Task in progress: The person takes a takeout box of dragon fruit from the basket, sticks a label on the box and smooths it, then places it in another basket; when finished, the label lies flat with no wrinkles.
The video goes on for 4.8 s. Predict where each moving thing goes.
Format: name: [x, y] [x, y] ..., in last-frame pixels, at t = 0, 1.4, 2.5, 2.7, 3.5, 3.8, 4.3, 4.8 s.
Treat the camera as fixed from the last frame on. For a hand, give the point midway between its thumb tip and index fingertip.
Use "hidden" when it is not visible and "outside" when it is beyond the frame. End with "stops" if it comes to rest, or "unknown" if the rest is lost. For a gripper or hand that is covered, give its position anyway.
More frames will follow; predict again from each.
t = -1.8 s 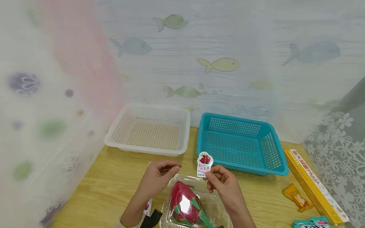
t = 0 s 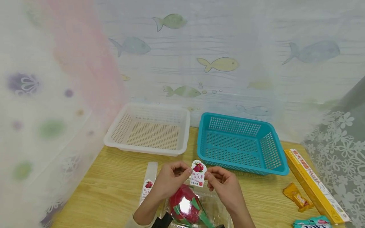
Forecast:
dragon fruit label sticker: [198, 174] [198, 190] [199, 195] [198, 196] [199, 199] stops
left hand: [191, 172] [192, 188] [192, 194] [193, 194] [193, 197] stops
right hand: [203, 173] [202, 188] [203, 194] [203, 195] [205, 199] [205, 200] stops

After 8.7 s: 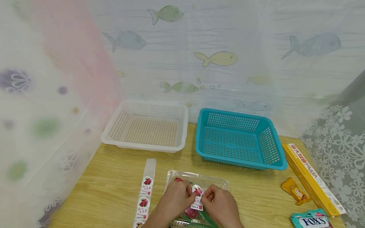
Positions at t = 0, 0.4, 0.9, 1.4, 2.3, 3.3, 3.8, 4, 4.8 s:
left hand: [190, 196] [190, 195] [192, 197] [192, 202] [189, 191] [172, 178] [167, 178] [167, 179] [171, 182]
right hand: [203, 199] [204, 198] [203, 196] [202, 196] [201, 195] [219, 176] [239, 164] [245, 162] [251, 161]

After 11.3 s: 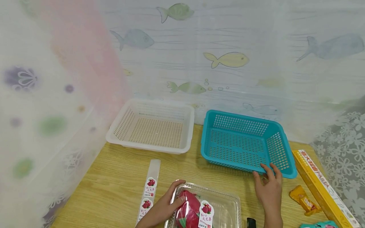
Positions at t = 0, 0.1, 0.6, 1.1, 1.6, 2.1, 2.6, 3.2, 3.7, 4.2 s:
dragon fruit label sticker: [206, 215] [206, 215] [207, 216] [206, 215] [203, 211] [201, 207] [202, 205] [204, 201] [208, 190] [211, 179]
clear takeout box of dragon fruit: [206, 214] [206, 215] [208, 215] [207, 214] [203, 211] [200, 207] [201, 206] [203, 203] [207, 194] [211, 186]
left hand: [184, 188] [184, 187] [185, 186] [183, 184] [181, 183] [178, 180] [178, 177] [181, 172] [184, 161] [186, 152]

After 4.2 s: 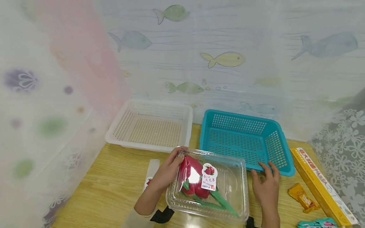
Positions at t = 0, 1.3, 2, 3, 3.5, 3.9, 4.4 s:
dragon fruit label sticker: [209, 177] [217, 154] [224, 148] [229, 144] [231, 140] [233, 137] [234, 133]
clear takeout box of dragon fruit: [209, 184] [218, 163] [224, 157] [229, 152] [231, 149] [233, 145] [235, 141]
left hand: [185, 151] [192, 133] [200, 128] [205, 124] [207, 121] [209, 118] [211, 115]

